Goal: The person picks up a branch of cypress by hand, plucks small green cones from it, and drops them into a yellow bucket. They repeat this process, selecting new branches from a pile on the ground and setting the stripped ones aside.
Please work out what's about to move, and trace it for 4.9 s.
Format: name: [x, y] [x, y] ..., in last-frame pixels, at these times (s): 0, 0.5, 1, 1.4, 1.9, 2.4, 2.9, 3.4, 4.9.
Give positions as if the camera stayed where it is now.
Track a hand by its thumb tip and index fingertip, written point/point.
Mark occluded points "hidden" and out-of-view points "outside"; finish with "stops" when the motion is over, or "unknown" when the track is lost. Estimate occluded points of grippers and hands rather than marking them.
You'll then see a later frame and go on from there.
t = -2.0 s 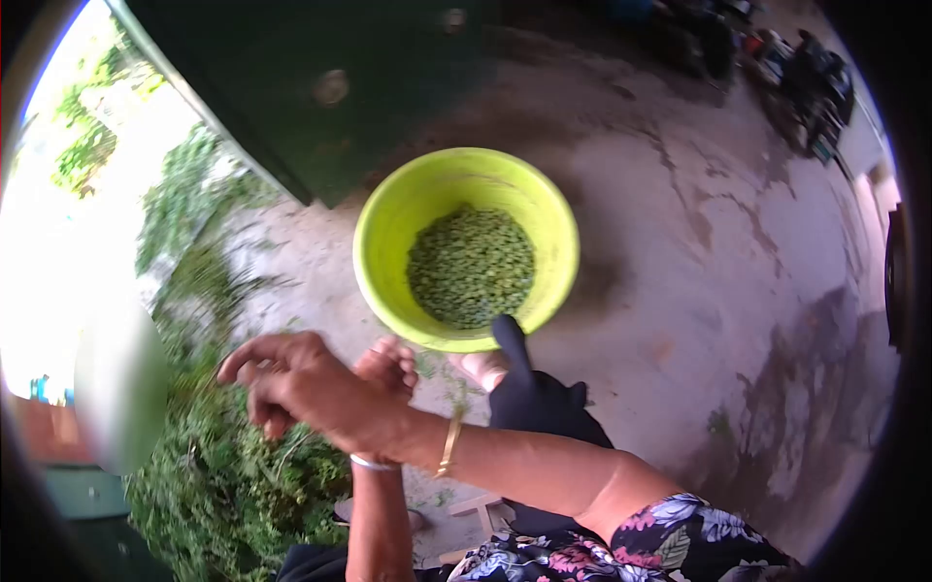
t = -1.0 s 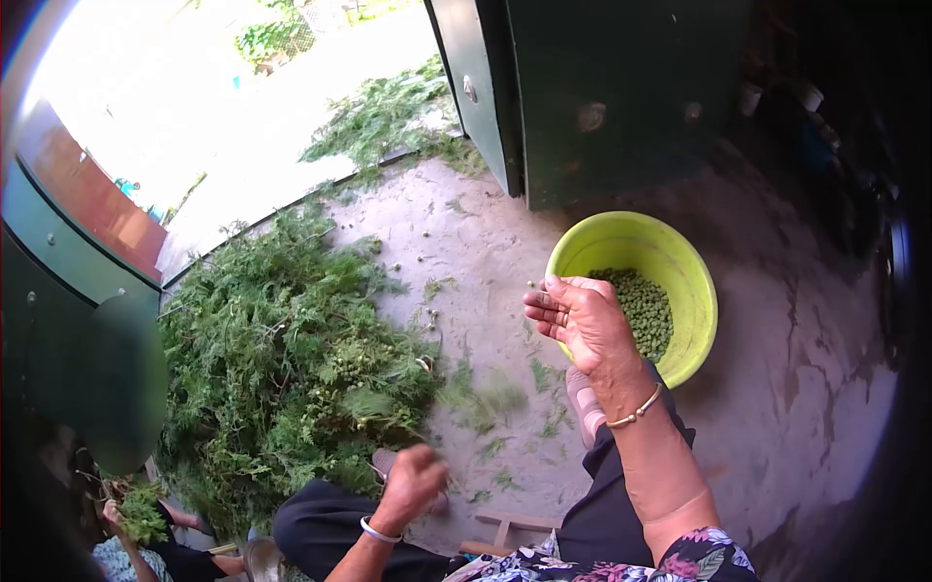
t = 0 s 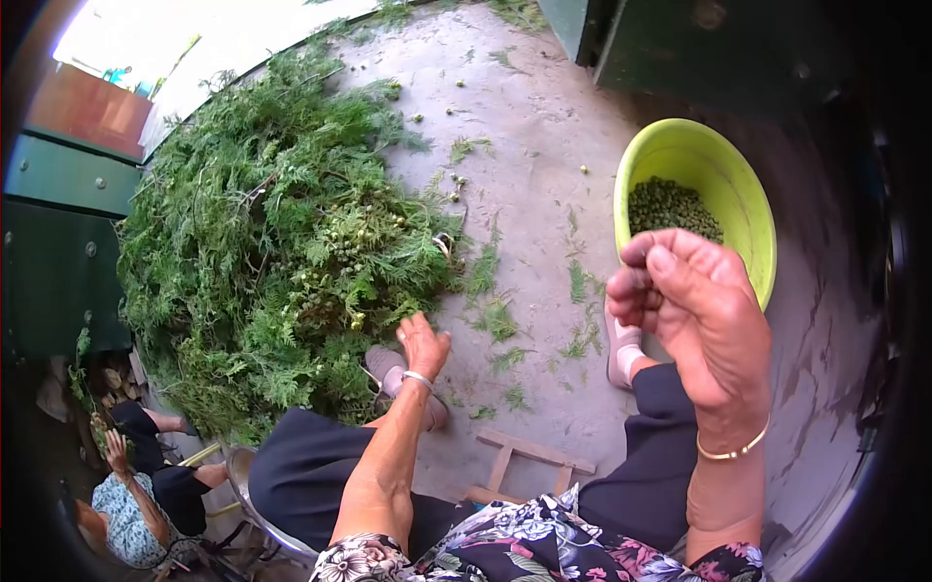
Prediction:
small cypress sprig with cones: hidden [423, 312] [510, 317] [467, 296] [480, 302] [454, 331] [431, 344] [424, 333] [436, 356]
handful of green cones: hidden hidden hidden hidden hidden hidden [546, 254] [572, 253] [581, 240]
left hand: [447, 334]/[418, 311] [416, 326]/[414, 322] [499, 327]/[499, 321] [433, 301]/[431, 295] [456, 292]/[462, 280] [449, 323]/[453, 321] [424, 313]/[453, 322] [429, 299]/[447, 306] [442, 326]/[443, 341]
right hand: [659, 249]/[633, 257] [614, 253]/[594, 257] [605, 241]/[586, 253] [559, 264]/[553, 228] [498, 323]/[479, 275] [539, 281]/[497, 245] [557, 206]/[519, 255] [593, 178]/[530, 223] [586, 221]/[575, 214]

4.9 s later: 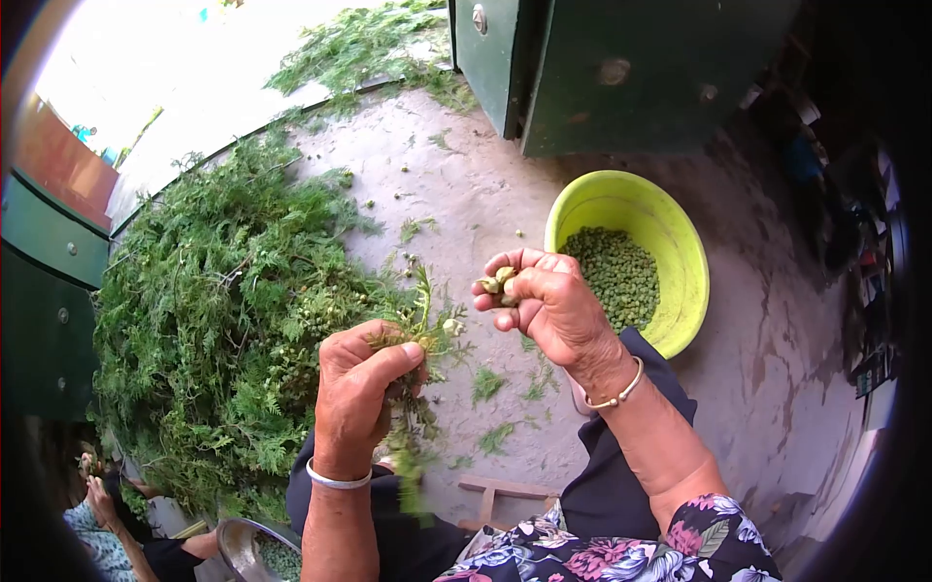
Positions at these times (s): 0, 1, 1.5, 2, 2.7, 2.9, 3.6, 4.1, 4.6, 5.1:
small cypress sprig with cones: [415, 371] [434, 363] [436, 353] [445, 346] [428, 289] [424, 294] [444, 316] [437, 321] [444, 317] [458, 312]
handful of green cones: [501, 284] [493, 339] [477, 341] [502, 326] [494, 303] [510, 305] [502, 328] [495, 344] [497, 323] [499, 302]
left hand: [417, 350]/[418, 360] [429, 345]/[436, 345] [432, 340]/[439, 336] [444, 332]/[450, 334] [445, 324]/[439, 301] [443, 324]/[440, 317] [442, 327]/[442, 330] [448, 339]/[449, 335] [452, 337]/[455, 337] [481, 339]/[483, 342]
right hand: [502, 271]/[495, 268] [466, 296]/[474, 327] [451, 319]/[441, 322] [484, 282]/[477, 292] [475, 283]/[468, 289] [505, 249]/[489, 284] [477, 309]/[459, 317] [472, 306]/[452, 322] [472, 304]/[462, 320] [452, 311]/[486, 287]

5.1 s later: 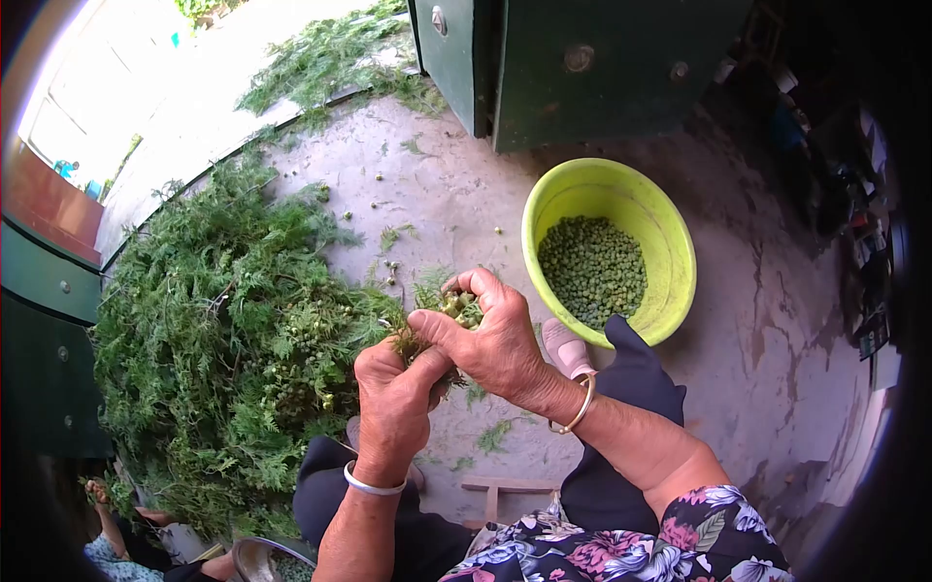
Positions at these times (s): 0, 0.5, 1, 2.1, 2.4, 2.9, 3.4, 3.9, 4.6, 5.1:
small cypress sprig with cones: [422, 320] [410, 342] [420, 331] [420, 337] [417, 342] [400, 343] [417, 333] [441, 331] [429, 329] [439, 328]
handful of green cones: [463, 307] [477, 311] [489, 339] [488, 347] [484, 314] [607, 261] hidden hidden hidden hidden
left hand: [447, 345]/[449, 348] [436, 360]/[427, 359] [423, 350]/[423, 347] [422, 345]/[419, 343] [426, 356]/[421, 351] [394, 353]/[394, 352] [406, 339]/[432, 337] [429, 337]/[455, 340] [431, 334]/[427, 336] [453, 335]/[443, 335]
right hand: [415, 320]/[451, 292] [466, 263]/[467, 282] [466, 271]/[447, 317] [452, 311]/[441, 323] [451, 316]/[456, 325] [634, 228]/[667, 195] [655, 227]/[657, 219] [531, 257]/[525, 273] [465, 318]/[461, 339] [488, 298]/[489, 309]

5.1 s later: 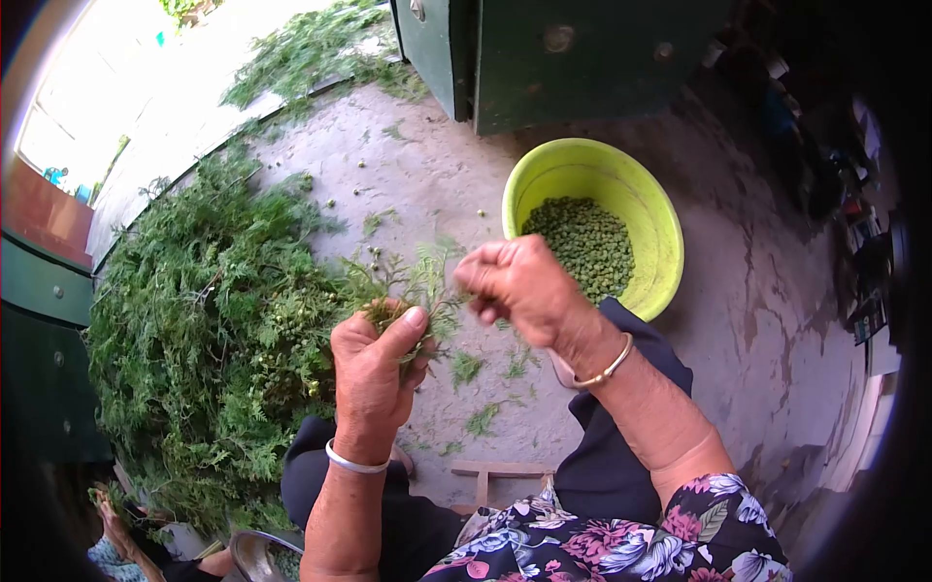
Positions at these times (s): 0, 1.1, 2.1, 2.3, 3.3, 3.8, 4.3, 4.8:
small cypress sprig with cones: [405, 303] [452, 262] [415, 400] hidden hidden hidden hidden hidden
cypress branch with dense cone cluster: hidden hidden hidden hidden [316, 304] [316, 304] [316, 304] [359, 242]
leafy cypress branch with bent woody stem: hidden hidden [353, 321] [353, 321] [353, 321] [365, 364] [337, 355] [337, 355]
left hand: [418, 309]/[410, 310] [392, 311]/[397, 279] [405, 391]/[404, 385] [152, 180]/[161, 184] [323, 342]/[317, 332] [445, 403]/[441, 382] [428, 308]/[418, 300] [379, 256]/[382, 252]
right hand: [456, 272]/[458, 283] [468, 220]/[444, 236] [498, 245]/[493, 260] [494, 245]/[487, 256] [425, 308]/[427, 306] [427, 311]/[429, 308] [458, 309]/[464, 300] [456, 285]/[459, 278]

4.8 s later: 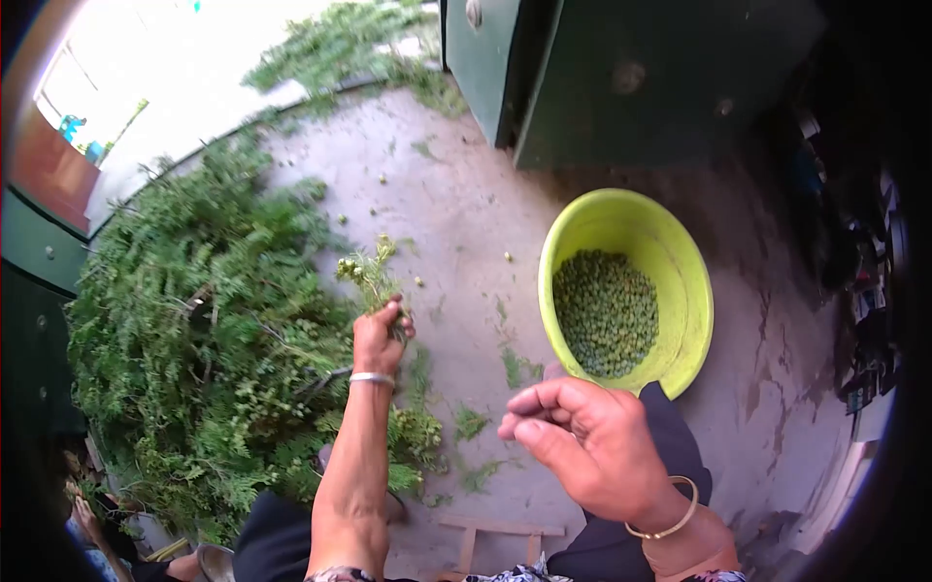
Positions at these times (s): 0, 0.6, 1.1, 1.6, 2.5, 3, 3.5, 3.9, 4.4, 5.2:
cypress branch with dense cone cluster: [371, 279] [492, 339] [496, 364] [379, 429] [406, 376] [452, 356] [459, 361] [471, 356] [521, 338] [503, 360]
left hand: [394, 304]/[399, 299] [465, 475]/[474, 462] [385, 456]/[384, 428] [313, 443]/[299, 406] [348, 432]/[327, 377] [394, 439]/[407, 410] [412, 442]/[426, 428] [390, 413]/[400, 418] [429, 464]/[448, 441] [309, 527]/[306, 521]
right hand: [519, 430]/[519, 411] [472, 387]/[468, 390] [510, 393]/[480, 370] [410, 519]/[401, 444] [433, 472]/[434, 454] [472, 430]/[462, 424] [479, 425]/[470, 454] [488, 438]/[462, 440] [546, 416]/[500, 442] [535, 369]/[512, 447]

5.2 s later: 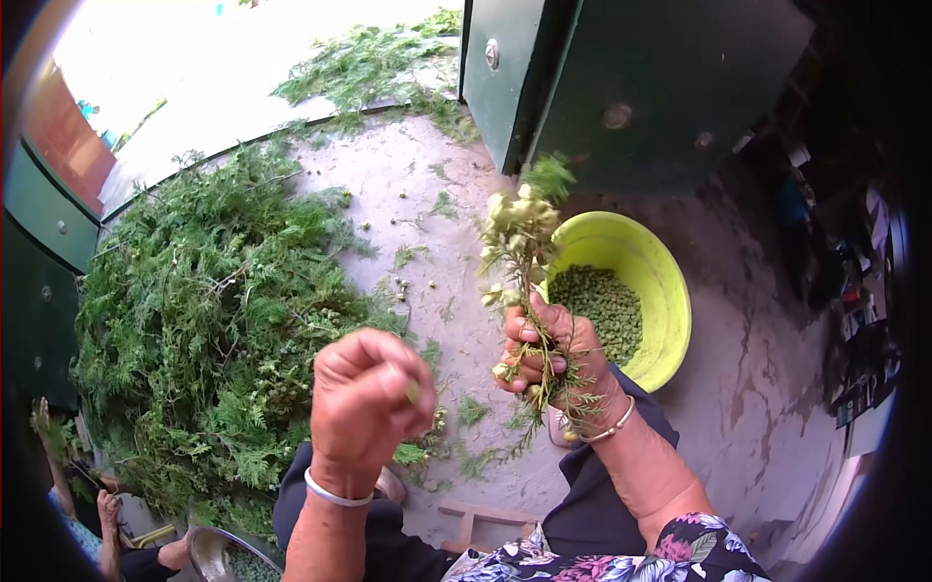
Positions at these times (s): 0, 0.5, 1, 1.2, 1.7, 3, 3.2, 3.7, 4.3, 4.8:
cypress branch with dense cone cluster: [524, 276] [505, 286] [492, 288] [466, 300] [540, 283] [474, 316] [505, 309] [512, 302] [519, 287] [522, 292]
handful of green cones: [412, 391] [467, 386] [404, 372] [397, 368] [382, 360] [415, 363] [419, 363] [418, 361] [340, 350] hidden
left hand: [402, 372]/[404, 362] [498, 385]/[487, 375] [383, 320]/[418, 333] [466, 350]/[460, 338] [370, 312]/[387, 316] [392, 309]/[397, 315] [418, 335]/[425, 330] [431, 338]/[434, 339] [315, 308]/[348, 319] [488, 371]/[487, 377]
right hand: [543, 285]/[530, 340] [526, 295]/[510, 351] [521, 304]/[512, 362] [498, 323]/[479, 377] [557, 294]/[559, 354] [508, 329]/[512, 390] [531, 322]/[543, 382] [538, 317]/[543, 371] [539, 290]/[532, 340] [533, 285]/[510, 322]

